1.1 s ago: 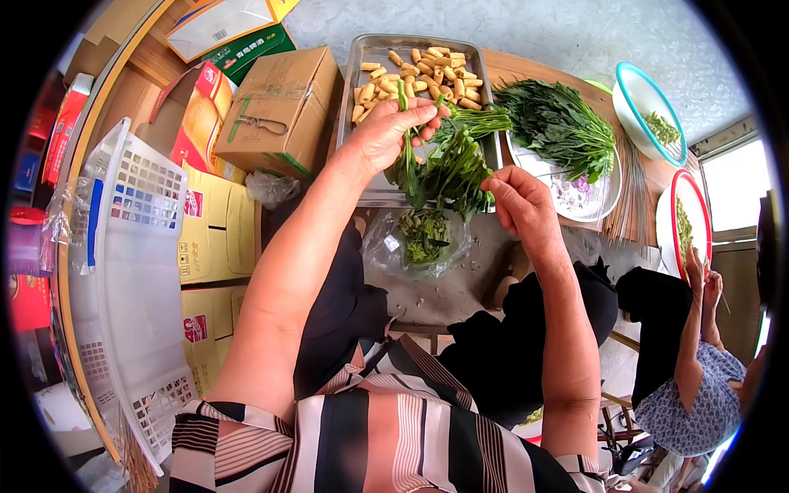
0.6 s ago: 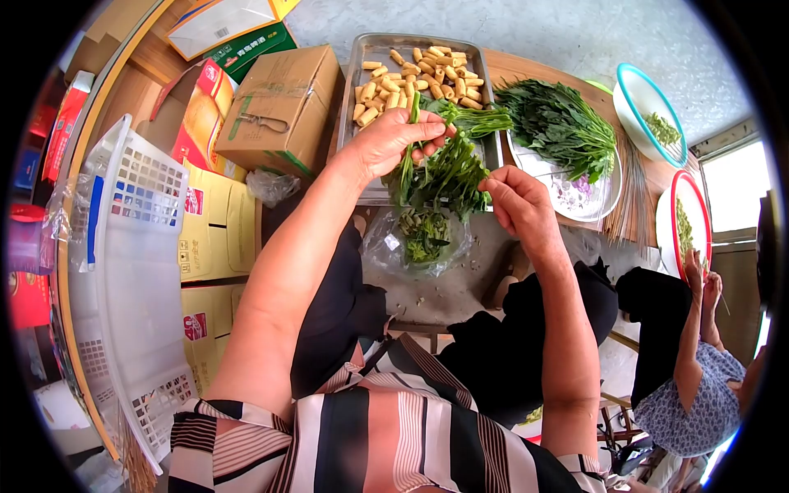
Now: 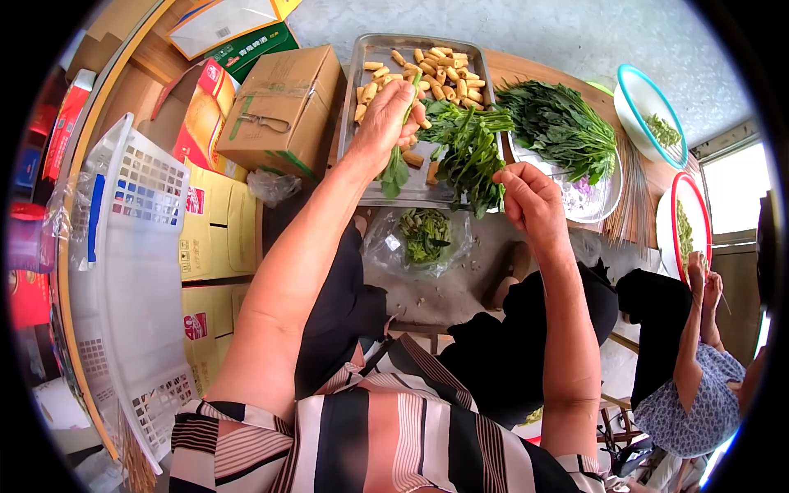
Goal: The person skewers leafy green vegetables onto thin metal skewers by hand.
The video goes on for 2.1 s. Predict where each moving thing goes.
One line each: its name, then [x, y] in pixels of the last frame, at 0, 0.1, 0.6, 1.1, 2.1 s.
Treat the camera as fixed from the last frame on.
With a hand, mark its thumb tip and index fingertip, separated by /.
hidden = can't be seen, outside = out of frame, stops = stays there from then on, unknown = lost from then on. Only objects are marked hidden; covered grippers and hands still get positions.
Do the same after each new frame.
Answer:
leafy green stalk: [398, 142] [401, 142] [408, 143] [408, 142] [419, 144]
metal skewer threaded with leafy greens: [473, 161] [466, 162] [461, 160] stops
left hand: [412, 85]/[426, 95] [416, 90]/[428, 99] [432, 100]/[440, 103] [432, 101]/[441, 103] [445, 119]/[451, 114]

